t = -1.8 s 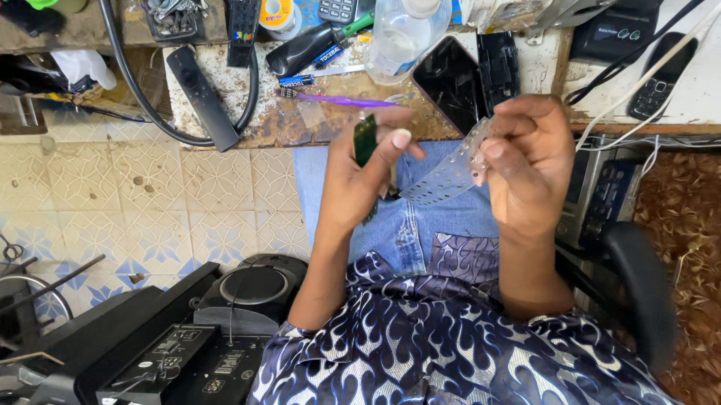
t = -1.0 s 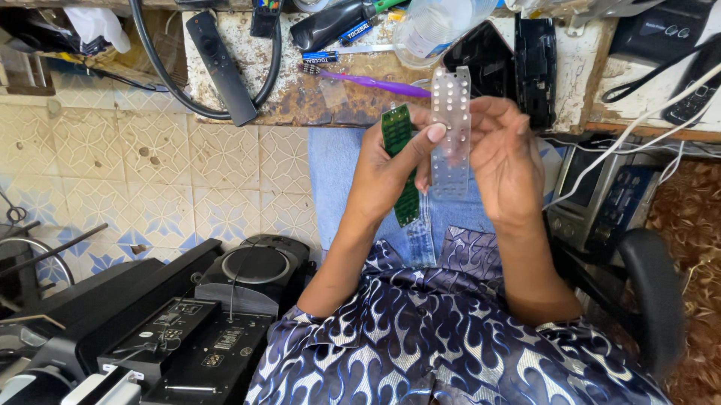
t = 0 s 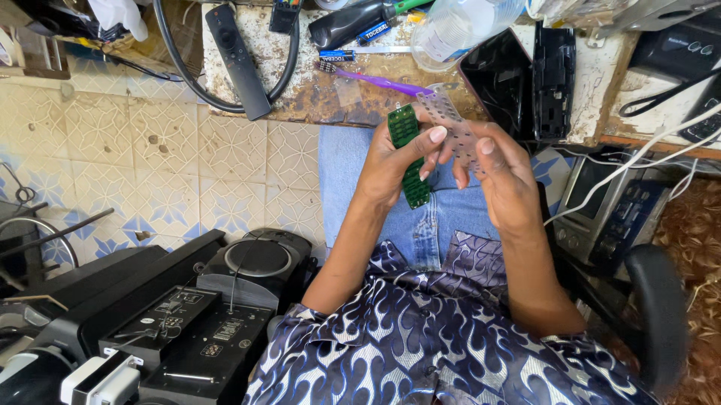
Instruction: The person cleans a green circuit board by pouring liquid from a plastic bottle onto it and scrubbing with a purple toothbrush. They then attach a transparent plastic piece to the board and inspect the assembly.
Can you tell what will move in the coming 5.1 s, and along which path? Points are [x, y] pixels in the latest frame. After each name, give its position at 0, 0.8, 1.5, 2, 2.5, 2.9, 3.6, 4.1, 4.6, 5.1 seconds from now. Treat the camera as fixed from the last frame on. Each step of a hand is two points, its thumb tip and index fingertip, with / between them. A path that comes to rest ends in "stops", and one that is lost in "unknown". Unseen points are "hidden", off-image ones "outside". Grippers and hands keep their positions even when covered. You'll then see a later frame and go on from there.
green circuit board: [409, 156] [412, 156] [416, 156] [417, 157] [418, 157] [418, 158] [403, 167] [402, 168] [403, 170] [394, 183]
transparent dotted plastic sheet: [453, 132] [438, 137] [416, 155] [419, 156] [420, 156] [420, 157] [406, 167] [405, 168] [408, 173] [403, 184]
left hand: [445, 132]/[452, 120] [361, 111]/[430, 88] [362, 117]/[426, 101] [366, 117]/[431, 101] [368, 118]/[433, 100] [362, 120]/[430, 97] [366, 147]/[393, 109] [376, 145]/[397, 112] [364, 144]/[398, 119] [360, 154]/[392, 135]
right hand: [486, 145]/[458, 126] [447, 171]/[446, 128] [420, 174]/[423, 142] [423, 175]/[424, 142] [422, 175]/[422, 143] [420, 176]/[421, 145] [409, 185]/[406, 153] [409, 183]/[405, 154] [402, 191]/[406, 154] [402, 196]/[397, 165]

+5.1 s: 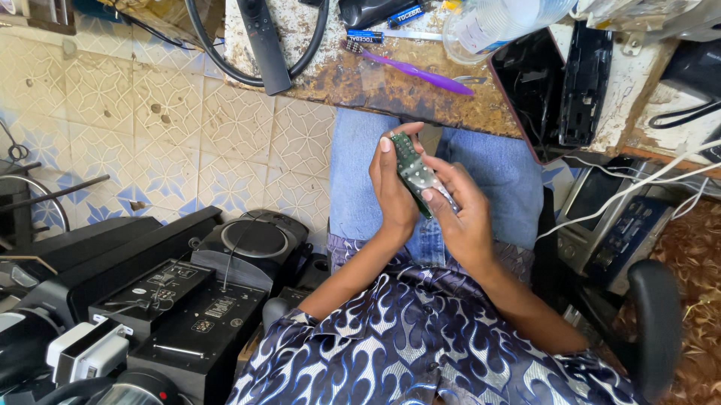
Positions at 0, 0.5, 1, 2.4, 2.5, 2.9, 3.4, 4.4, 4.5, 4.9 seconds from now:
transparent dotted plastic sheet: [425, 175] [414, 184] [419, 191] [421, 192] [419, 193] [417, 194] [413, 193] [416, 198] stops
left hand: [384, 141]/[417, 125] [378, 143]/[407, 131] [381, 152]/[410, 139] [387, 150]/[420, 138] [386, 150]/[420, 139] [383, 154]/[395, 137] [381, 153]/[388, 145] [390, 158]/[394, 147] [390, 160]/[393, 147] [400, 168]/[393, 151]
right hand: [423, 188]/[421, 156] [419, 189]/[423, 165] [420, 193]/[418, 167] [421, 165]/[428, 169] [421, 166]/[429, 168] [418, 167]/[422, 168] [412, 169]/[417, 173] stops

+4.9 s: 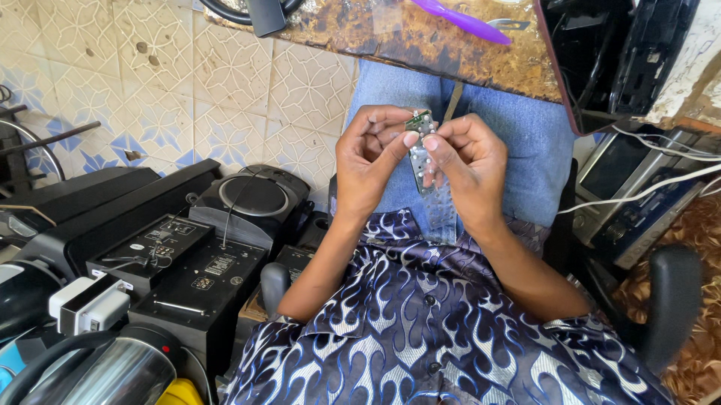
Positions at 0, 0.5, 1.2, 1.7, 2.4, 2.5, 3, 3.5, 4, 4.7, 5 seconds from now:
green circuit board: [421, 152] [421, 152] [420, 154] [419, 153] [421, 156] [421, 156] [422, 156] [421, 157] [418, 155] [395, 147] [393, 146]
transparent dotted plastic sheet: [430, 171] [431, 171] [431, 173] [430, 173] [427, 170] [426, 170] [426, 171] [425, 170] [421, 160] [390, 149] [391, 148]
left hand: [414, 134]/[406, 113] [412, 133]/[406, 113] [399, 126]/[404, 116] [413, 131]/[406, 119] [408, 130]/[402, 123] [408, 130]/[402, 123] [412, 132]/[406, 124] [412, 131]/[404, 123] [403, 125]/[396, 117] [353, 111]/[359, 110] [350, 113]/[356, 112]
right hand: [429, 138]/[435, 141] [430, 138]/[436, 141] [428, 139]/[435, 140] [426, 140]/[433, 140] [430, 131]/[430, 142] [430, 131]/[429, 144] [431, 130]/[431, 146] [430, 131]/[440, 136] [422, 137]/[437, 135] [445, 165]/[446, 159] [448, 174]/[447, 168]

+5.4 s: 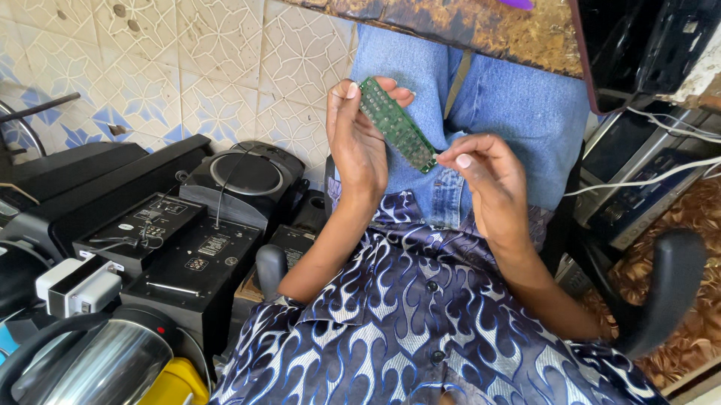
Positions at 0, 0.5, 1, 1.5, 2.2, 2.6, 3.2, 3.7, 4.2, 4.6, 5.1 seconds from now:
right hand: [464, 160]/[459, 151] [449, 159]/[446, 150] [428, 163]/[432, 140] [431, 167]/[429, 154] [422, 158]/[420, 139] [423, 156]/[419, 137] stops

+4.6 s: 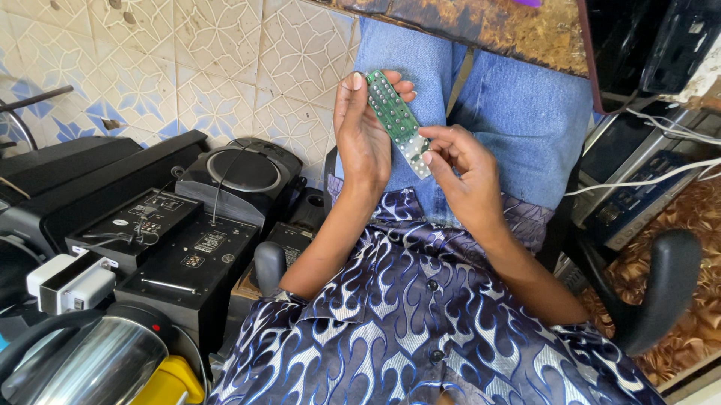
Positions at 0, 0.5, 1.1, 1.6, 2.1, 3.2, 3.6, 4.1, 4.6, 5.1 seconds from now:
green circuit board: [399, 119] [399, 120] [399, 120] [399, 118] [401, 120] [405, 123] [420, 134] [464, 125] [443, 144] [439, 145]
transparent dotted plastic sheet: [400, 126] [400, 125] [398, 124] [399, 119] [401, 121] [405, 123] [420, 134] [464, 125] [443, 144] [439, 145]
left hand: [360, 80]/[368, 82] [360, 80]/[368, 82] [360, 80]/[368, 82] [361, 79]/[369, 81] [361, 79]/[371, 80] [363, 79]/[377, 82] [382, 88]/[393, 94] [470, 131]/[470, 109] [438, 115]/[439, 113] [462, 124]/[466, 105]
right hand: [425, 152]/[420, 134] [424, 152]/[419, 134] [426, 152]/[419, 135] [423, 151]/[423, 130] [425, 150]/[429, 130] [430, 152]/[433, 141] [434, 141]/[454, 170] [485, 119]/[469, 141] [461, 138]/[453, 158] [455, 140]/[442, 150]

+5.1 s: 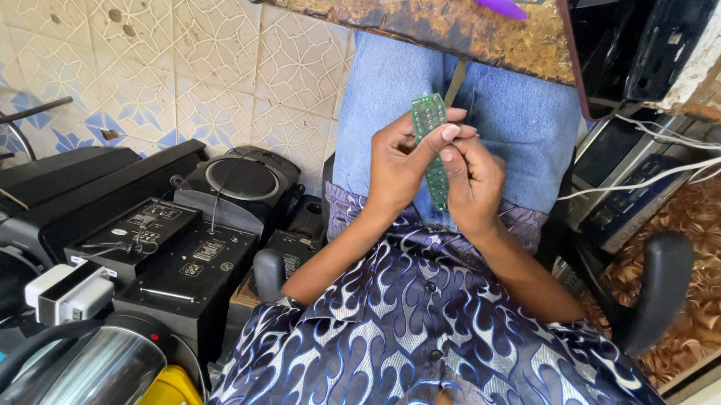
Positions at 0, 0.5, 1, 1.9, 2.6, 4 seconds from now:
green circuit board: [435, 150] [431, 166] [430, 166] [438, 167] [444, 161] [461, 153]
transparent dotted plastic sheet: [435, 150] [431, 166] [430, 166] [438, 167] [444, 161] [461, 153]
left hand: [456, 129]/[459, 111] [442, 130]/[452, 133] [432, 124]/[453, 127] [421, 130]/[451, 125] [421, 118]/[436, 108] [458, 134]/[470, 122]
right hand: [450, 144]/[438, 154] [443, 165]/[436, 169] [441, 165]/[436, 175] [450, 164]/[444, 177] [454, 156]/[448, 170] [472, 123]/[477, 120]

